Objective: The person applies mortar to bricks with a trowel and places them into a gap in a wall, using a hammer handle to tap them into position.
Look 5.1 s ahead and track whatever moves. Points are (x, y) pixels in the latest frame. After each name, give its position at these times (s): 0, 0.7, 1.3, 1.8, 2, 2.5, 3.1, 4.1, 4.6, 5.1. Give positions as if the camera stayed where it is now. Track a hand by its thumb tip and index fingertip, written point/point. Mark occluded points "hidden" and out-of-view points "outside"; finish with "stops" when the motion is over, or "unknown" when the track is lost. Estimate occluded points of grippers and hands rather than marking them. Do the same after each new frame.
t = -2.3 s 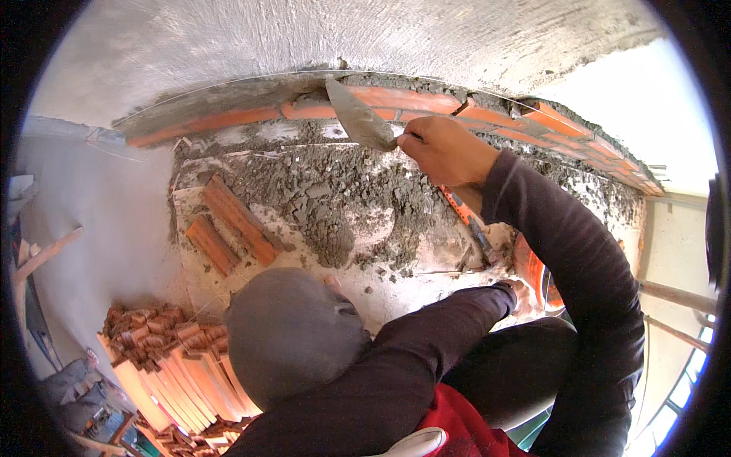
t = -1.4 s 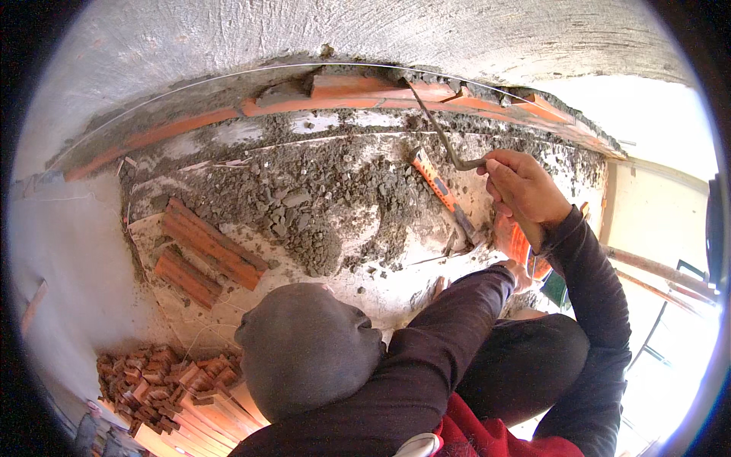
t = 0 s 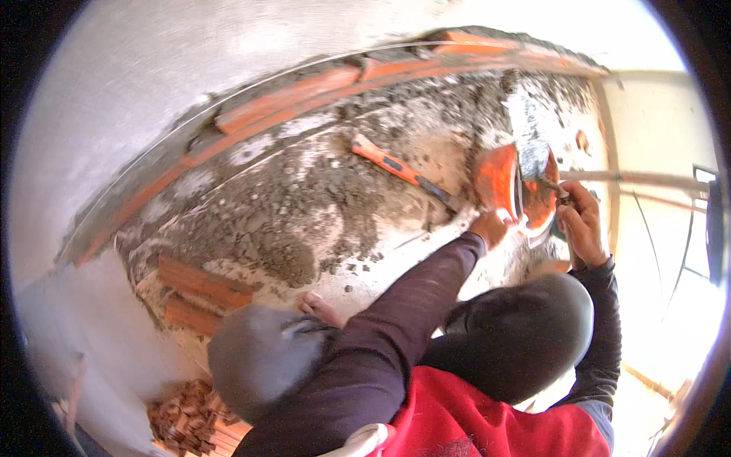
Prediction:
steel trowel with wooden handle: (532, 154) (592, 251) (555, 292) (581, 302) (593, 266) (417, 139) (316, 112) (413, 85) (434, 93) (434, 84)
left hand: (521, 217)/(506, 226) (495, 165)/(478, 169) (504, 132)/(493, 129) (332, 238)/(320, 234) (334, 280)/(326, 278) (358, 311)/(350, 307) (361, 323)/(353, 318) (345, 318)/(337, 312) (339, 313)/(331, 306) (337, 311)/(329, 302)
right hand: (562, 209)/(556, 193) (587, 286)/(590, 279) (561, 297)/(563, 303) (572, 317)/(573, 313) (596, 297)/(593, 304) (480, 158)/(483, 149) (366, 95)/(382, 119) (451, 80)/(466, 97) (480, 95)/(484, 93) (472, 96)/(481, 90)

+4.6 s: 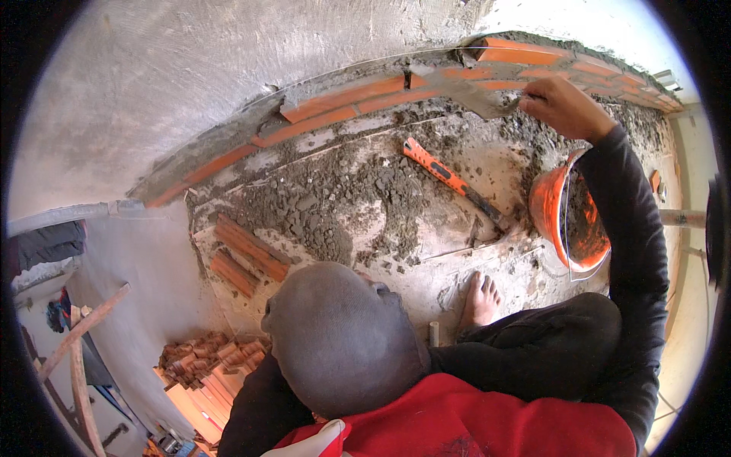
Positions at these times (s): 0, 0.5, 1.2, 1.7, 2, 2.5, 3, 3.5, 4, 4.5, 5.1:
steel trowel with wooden handle: (480, 101) (481, 92) (453, 88) (472, 93) (582, 138) (594, 215) (583, 231) (592, 203) (469, 95) stops
left hand: (367, 308)/(361, 299) (365, 305)/(360, 295) (367, 303)/(363, 292) (367, 300)/(363, 287) (365, 295)/(362, 283) (361, 289)/(356, 279) (370, 290)/(362, 278) stops
right hand: (523, 103)/(532, 103) (518, 105)/(530, 101) (499, 101)/(507, 96) (517, 110)/(520, 104) (631, 192)/(635, 179) (610, 238)/(616, 238) (605, 253)/(609, 253) (620, 240)/(627, 232) (529, 111)/(529, 112) (503, 83)/(505, 79) (511, 96)/(511, 93)

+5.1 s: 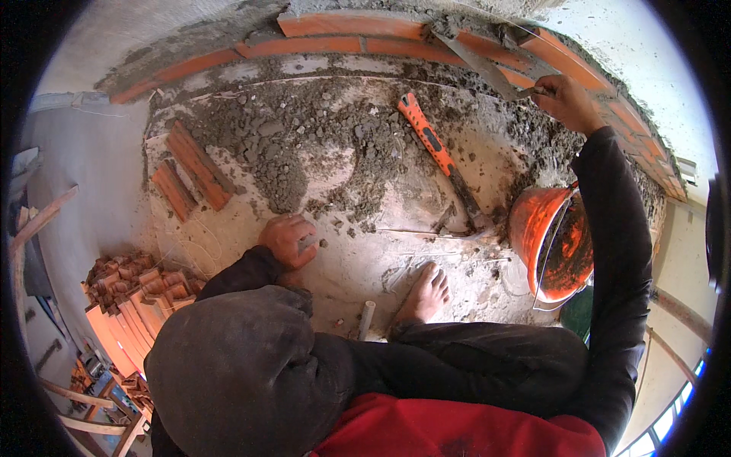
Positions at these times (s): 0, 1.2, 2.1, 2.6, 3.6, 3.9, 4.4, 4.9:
steel trowel with wooden handle: (493, 75) (488, 82) (507, 67) (502, 56) (481, 122) (484, 89) (458, 74) (483, 72)
right hand: (536, 97)/(537, 95) (537, 111)/(541, 108) (532, 115)/(540, 110) (530, 103)/(538, 103) (540, 161)/(544, 155) (524, 115)/(525, 116) (495, 96)/(499, 94) (520, 110)/(526, 101)

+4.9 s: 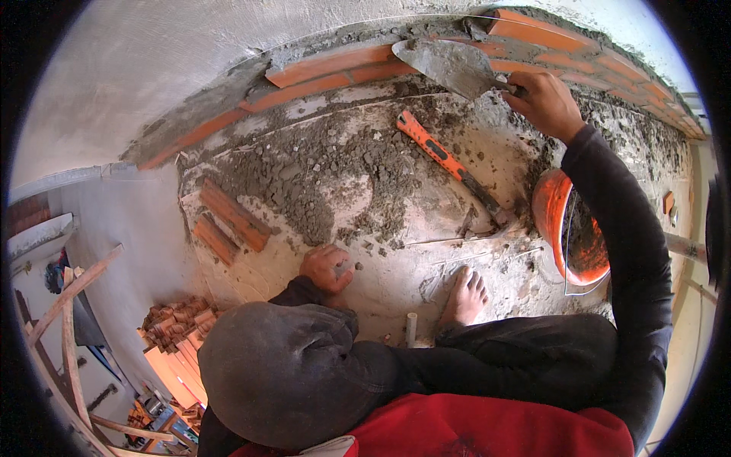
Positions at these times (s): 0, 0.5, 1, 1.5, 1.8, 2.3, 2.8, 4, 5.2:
steel trowel with wooden handle: (463, 71) (448, 74) (441, 86) (453, 81) (453, 87) (628, 161) (594, 220) (578, 242) (574, 239)
left hand: (349, 269)/(345, 260) (353, 270)/(349, 258) (356, 274)/(351, 263) (354, 279)/(350, 270) (356, 280)/(352, 271) (352, 283)/(349, 273) (378, 288)/(377, 280) (376, 294)/(377, 287) (374, 294)/(374, 285)
right hand: (509, 97)/(512, 86) (504, 93)/(510, 89) (472, 121)/(483, 138) (490, 118)/(503, 125) (482, 130)/(494, 136) (646, 230)/(651, 229) (599, 247)/(603, 251) (591, 265)/(597, 279) (590, 255)/(601, 263)

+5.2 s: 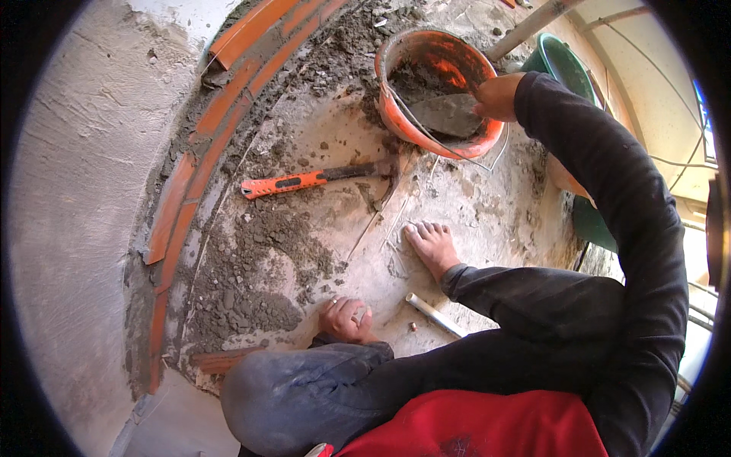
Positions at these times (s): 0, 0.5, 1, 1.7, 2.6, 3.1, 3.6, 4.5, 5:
steel trowel with wooden handle: (452, 114) (471, 109) (457, 113) (484, 95) (208, 165) (204, 154) (284, 167) (254, 91) (256, 103)
right hand: (476, 110)/(494, 104) (495, 106)/(514, 108) (479, 110)/(499, 116) (532, 128)/(531, 116) (236, 124)/(245, 115) (236, 124)/(241, 109) (331, 120)/(324, 106) (288, 88)/(318, 77) (288, 100)/(324, 105)

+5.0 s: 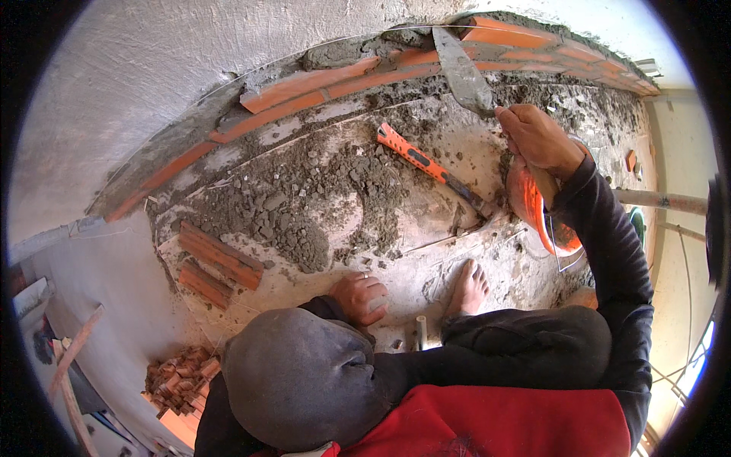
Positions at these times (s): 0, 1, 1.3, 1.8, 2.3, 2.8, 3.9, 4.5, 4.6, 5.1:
steel trowel with wooden handle: (469, 87) (445, 87) (392, 87) (402, 89) (420, 70) (426, 70) (431, 100) (332, 97) (322, 111) (355, 114)
right hand: (496, 111)/(509, 137) (480, 111)/(495, 121) (442, 108)/(457, 111) (443, 135)/(450, 124) (462, 110)/(467, 104) (473, 94)/(482, 84) (427, 128)/(409, 139) (319, 131)/(305, 153) (315, 148)/(303, 170) (355, 153)/(341, 175)

